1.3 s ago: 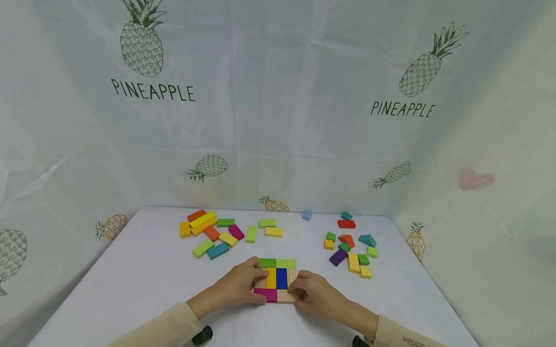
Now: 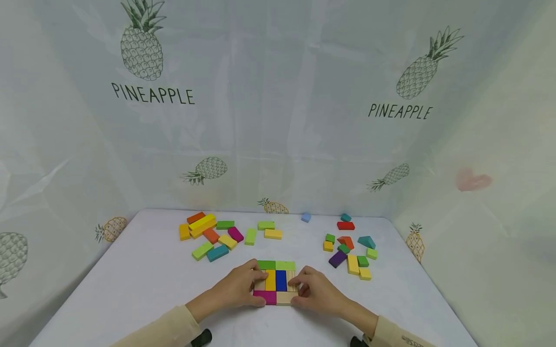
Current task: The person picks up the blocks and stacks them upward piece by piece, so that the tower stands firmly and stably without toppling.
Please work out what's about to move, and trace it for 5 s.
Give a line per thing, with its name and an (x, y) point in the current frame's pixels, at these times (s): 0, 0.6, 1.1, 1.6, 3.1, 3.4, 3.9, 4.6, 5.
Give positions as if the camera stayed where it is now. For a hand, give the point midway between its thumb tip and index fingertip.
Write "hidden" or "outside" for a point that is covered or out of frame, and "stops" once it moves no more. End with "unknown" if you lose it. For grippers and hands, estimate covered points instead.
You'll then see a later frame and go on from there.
dark purple block: (338, 259) (338, 259) (338, 258) (336, 260) (289, 278) stops
left hand: (269, 295) (269, 296) (269, 295) (269, 295) (269, 295) (269, 295) (269, 294) (269, 292) (244, 265)
right hand: (290, 299) (310, 274) (340, 263) (339, 265) (287, 283) stops

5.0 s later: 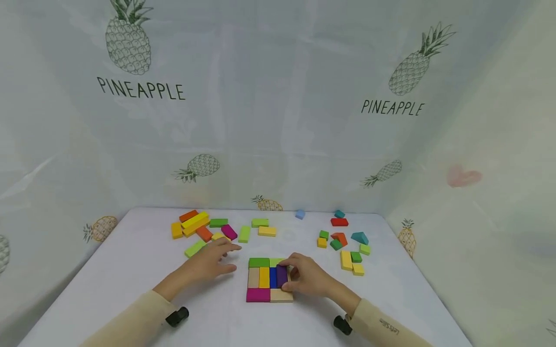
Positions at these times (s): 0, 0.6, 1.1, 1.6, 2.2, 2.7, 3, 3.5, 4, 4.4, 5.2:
teal rectangular block: (211, 251) (214, 251) (211, 253) (213, 255) (235, 264) (258, 272) stops
left hand: (238, 263) (220, 257) (216, 258) (215, 261) (238, 270) (263, 278) (266, 281) (263, 280) (263, 280) (244, 250) (192, 230)

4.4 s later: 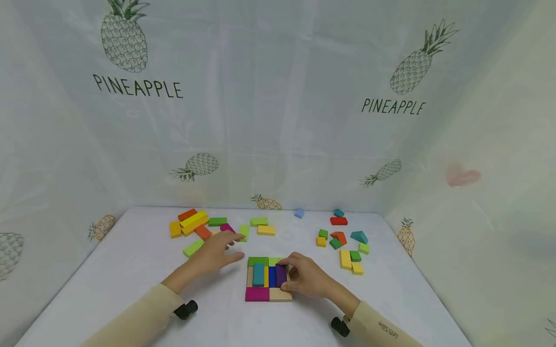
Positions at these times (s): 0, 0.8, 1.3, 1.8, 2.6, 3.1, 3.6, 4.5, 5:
long golden-yellow block: (194, 220) (194, 220) (194, 220) (193, 219) (215, 232) (257, 260) (266, 265) stops
left hand: (243, 250) (191, 229) (184, 232) (183, 234) (209, 237) (254, 265) (263, 271) (268, 271) (268, 272)

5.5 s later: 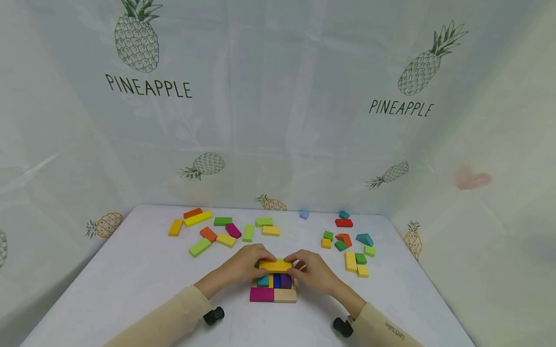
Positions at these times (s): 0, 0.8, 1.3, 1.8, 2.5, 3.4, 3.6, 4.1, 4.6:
long bright yellow block: (198, 218) (198, 218) (200, 218) (201, 217) (201, 219) (208, 218) (222, 230) (262, 263) (277, 275)
left hand: (273, 272) (257, 254) (202, 221) (195, 222) (193, 223) (203, 223) (218, 233) (260, 268) (275, 281)

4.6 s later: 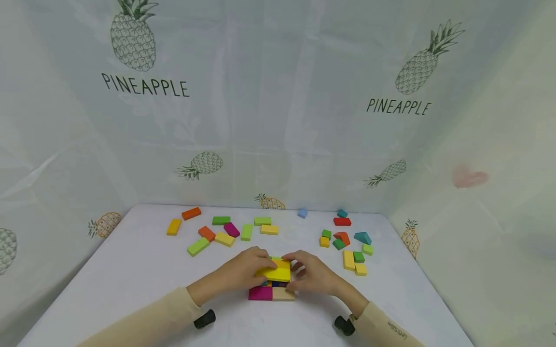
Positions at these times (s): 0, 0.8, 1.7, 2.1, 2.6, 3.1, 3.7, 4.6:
left hand: (273, 279) (268, 276) (269, 276) (268, 277) (269, 277) (247, 253) (227, 245) (229, 247)

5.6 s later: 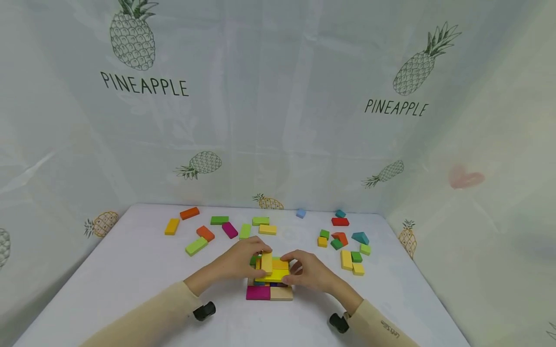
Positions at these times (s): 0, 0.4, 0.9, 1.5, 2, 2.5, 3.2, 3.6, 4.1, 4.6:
pale yellow block: (267, 262) (275, 266) stops
light green block: (195, 246) (195, 246) (195, 246) (195, 246) (196, 245) (197, 244) (199, 253) (206, 255) (248, 256) (267, 266)
left hand: (270, 267) (279, 273) (279, 273) (275, 269) (227, 238) (200, 246) (200, 259) (207, 260) (250, 263) (269, 272)

